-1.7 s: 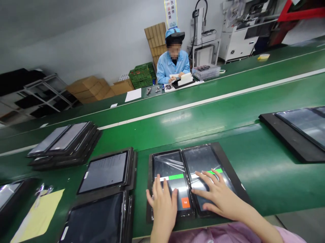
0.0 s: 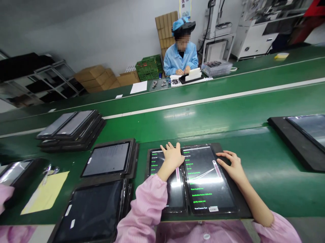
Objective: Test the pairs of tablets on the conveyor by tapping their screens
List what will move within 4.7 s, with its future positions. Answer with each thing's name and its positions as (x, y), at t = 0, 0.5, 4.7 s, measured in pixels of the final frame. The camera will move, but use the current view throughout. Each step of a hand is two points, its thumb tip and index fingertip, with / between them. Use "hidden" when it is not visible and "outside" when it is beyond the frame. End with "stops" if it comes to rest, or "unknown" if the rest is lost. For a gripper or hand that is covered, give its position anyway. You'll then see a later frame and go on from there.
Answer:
left hand: (181, 156)/(176, 146) (179, 154)/(177, 146) (130, 242)/(145, 230)
right hand: (218, 159)/(216, 156) (217, 158)/(214, 152) (207, 176)/(201, 169)

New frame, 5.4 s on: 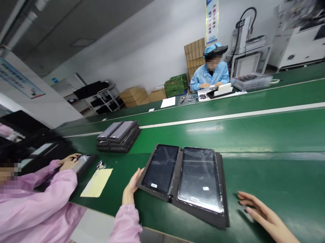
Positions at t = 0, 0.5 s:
black tray with two tablets: (182, 178) (224, 193)
right hand: (245, 207)/(237, 195) (284, 194)/(286, 190)

